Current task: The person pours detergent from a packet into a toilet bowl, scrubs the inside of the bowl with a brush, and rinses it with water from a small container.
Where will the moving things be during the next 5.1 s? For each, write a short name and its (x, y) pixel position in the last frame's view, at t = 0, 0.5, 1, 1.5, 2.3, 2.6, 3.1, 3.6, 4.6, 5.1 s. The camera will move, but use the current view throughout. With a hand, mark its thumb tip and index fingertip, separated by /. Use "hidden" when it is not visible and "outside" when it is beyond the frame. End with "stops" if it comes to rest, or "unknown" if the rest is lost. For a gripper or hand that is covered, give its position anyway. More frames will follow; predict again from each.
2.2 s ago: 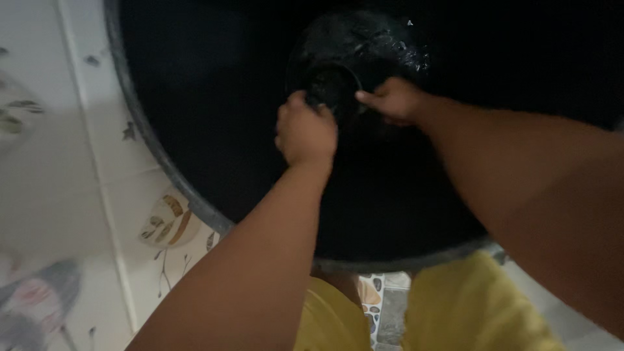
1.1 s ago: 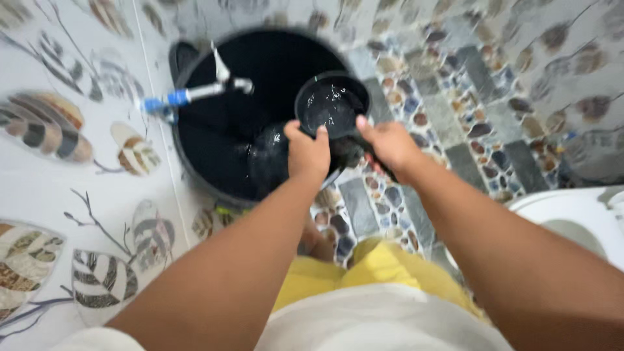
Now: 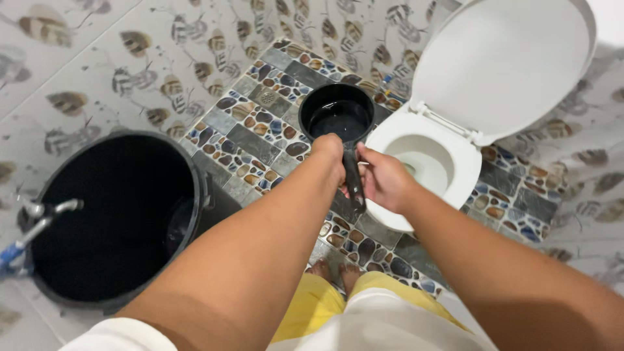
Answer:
black plastic water dipper: (336, 117) (393, 114) (432, 99) (390, 106) (389, 58) outside outside outside (484, 3) (423, 93)
green and blue detergent packet: hidden hidden hidden hidden hidden hidden outside outside (599, 31) (530, 120)
left hand: (333, 137)/(346, 147) (368, 117)/(377, 128) (404, 103)/(409, 114) (374, 123)/(386, 128) (374, 74)/(382, 78) (379, 13)/(391, 15) outside outside (463, 18)/(471, 29) (406, 103)/(413, 113)
right hand: (361, 145)/(347, 159) (444, 155)/(439, 156) (447, 143)/(445, 139) (469, 124)/(464, 116) (429, 55)/(429, 58) outside outside outside (593, 51)/(580, 44) (538, 129)/(531, 129)

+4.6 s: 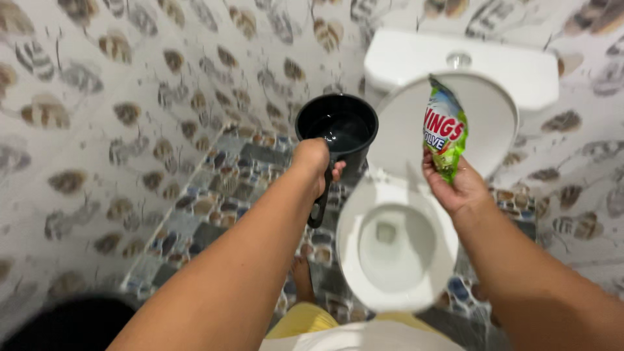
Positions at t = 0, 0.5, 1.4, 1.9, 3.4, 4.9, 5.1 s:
black plastic water dipper: (336, 129) (318, 205) (309, 225) (286, 224) (275, 204) (320, 199) (323, 202)
green and blue detergent packet: (445, 129) (432, 198) (363, 200) (331, 205) (308, 187) (359, 191) (364, 194)
white toilet seat: (397, 246) (397, 246) (397, 246) (397, 246) (388, 208) (404, 144) (404, 144)
left hand: (323, 145)/(335, 148) (304, 219)/(315, 224) (325, 231)/(273, 252) (321, 241)/(283, 218) (312, 218)/(310, 218) (359, 217)/(358, 218) (366, 222)/(360, 218)
right hand: (448, 143)/(439, 136) (442, 204)/(439, 202) (371, 225)/(365, 217) (336, 231)/(337, 219) (412, 240)/(410, 243) (378, 227)/(366, 226) (385, 215)/(377, 211)

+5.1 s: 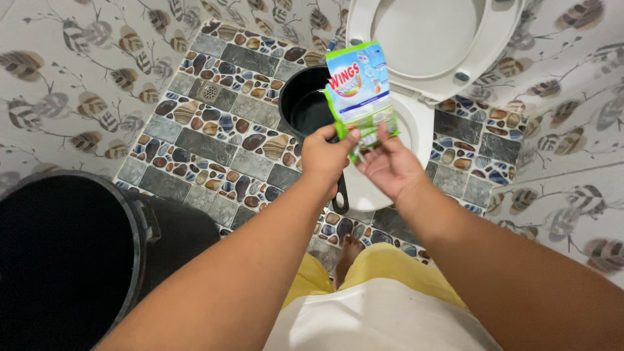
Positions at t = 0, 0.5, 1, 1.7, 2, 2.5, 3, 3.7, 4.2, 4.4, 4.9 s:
black plastic water dipper: (307, 104) (277, 120) (264, 130) (271, 111) (274, 90) (277, 81) (278, 85) (278, 92) (280, 91) (279, 91) (284, 92)
green and blue detergent packet: (360, 96) (440, 99) (404, 102) (387, 100) (387, 114) (381, 133) (387, 148) (418, 96) (377, 113) (393, 120) (382, 116)
left hand: (360, 132)/(353, 128) (320, 143)/(306, 128) (303, 152)/(294, 140) (300, 134)/(296, 128) (297, 115)/(294, 110) (292, 111)/(292, 105) (295, 115)/(295, 110) (299, 120)/(297, 114) stops
right hand: (384, 125)/(375, 121) (452, 106)/(447, 88) (412, 97)/(420, 90) (395, 97)/(394, 97) (399, 111)/(398, 111) (391, 134)/(392, 132) (387, 145)/(395, 142) (424, 95)/(430, 100) (387, 112)/(390, 113) (398, 121)/(403, 121) (385, 114)/(392, 109)

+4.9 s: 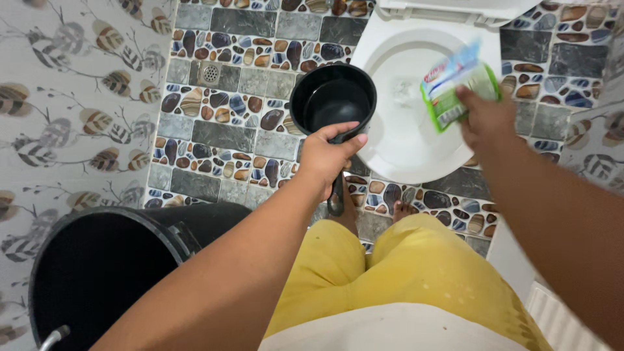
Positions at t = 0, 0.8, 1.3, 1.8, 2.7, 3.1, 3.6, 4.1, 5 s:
black plastic water dipper: (332, 103) (330, 109) (334, 109) (329, 113) (338, 115) (340, 124) (365, 134) (403, 118) outside
green and blue detergent packet: (458, 87) (437, 75) (411, 109) (415, 66) (449, 113) (479, 116) (612, 95) outside outside
left hand: (366, 139)/(358, 127) (363, 143)/(357, 131) (367, 145)/(360, 132) (363, 147)/(357, 134) (372, 152)/(365, 139) (377, 163)/(369, 147) (412, 179)/(400, 159) (459, 161)/(438, 141) outside
right hand: (463, 85)/(471, 74) (462, 89)/(456, 78) (435, 128)/(427, 114) (443, 80)/(433, 70) (458, 134)/(459, 122) (492, 121)/(495, 110) (615, 110)/(574, 88) outside outside

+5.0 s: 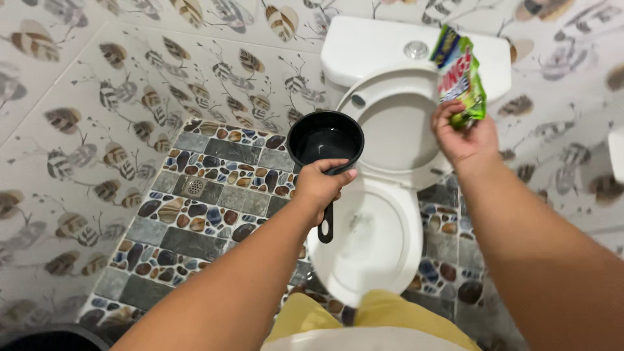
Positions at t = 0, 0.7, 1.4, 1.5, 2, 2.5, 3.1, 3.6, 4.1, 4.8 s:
black plastic water dipper: (326, 143) (343, 152) (249, 249) (225, 291) outside (203, 324) (209, 325) (218, 325) (210, 323) (343, 214)
green and blue detergent packet: (458, 78) (440, 49) hidden hidden hidden hidden hidden hidden hidden hidden
green toilet brush with lime handle: hidden hidden outside outside outside outside outside outside outside (236, 271)
left hand: (356, 173)/(350, 164) (380, 167)/(368, 163) (289, 268)/(260, 264) (270, 304)/(236, 305) outside outside outside outside outside (204, 299)/(213, 313)
right hand: (468, 98)/(453, 96) (465, 35)/(459, 40) (299, 228)/(299, 265) (248, 273)/(248, 323) outside (226, 325)/(224, 339) (225, 330)/(225, 342) (232, 335)/(230, 346) (219, 336)/(223, 342) (337, 219)/(338, 221)

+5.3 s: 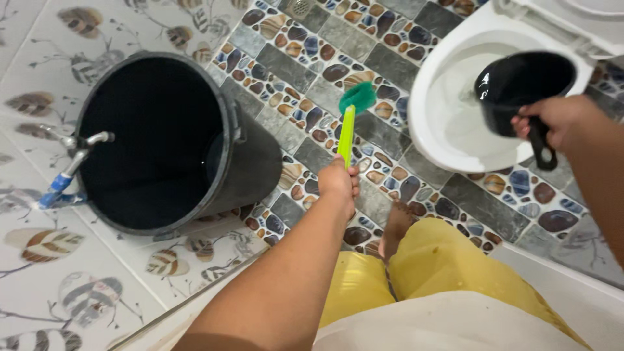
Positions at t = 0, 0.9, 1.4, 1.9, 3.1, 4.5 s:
black plastic water dipper: (525, 92) (536, 145) (581, 157) (586, 90) (581, 142) (436, 118)
green toilet brush with lime handle: (347, 135) (378, 116) (386, 114) (399, 98) (403, 101) (478, 92)
left hand: (338, 155)/(349, 163) (370, 146)/(380, 158) (379, 143)/(388, 153) (393, 129)/(404, 140) (400, 134)/(410, 145) (460, 133)/(461, 160)
right hand: (521, 111)/(520, 114) (544, 175)/(549, 180) (579, 158)/(581, 163) (601, 83)/(593, 90) (603, 127)/(596, 133) (469, 156)/(459, 160)

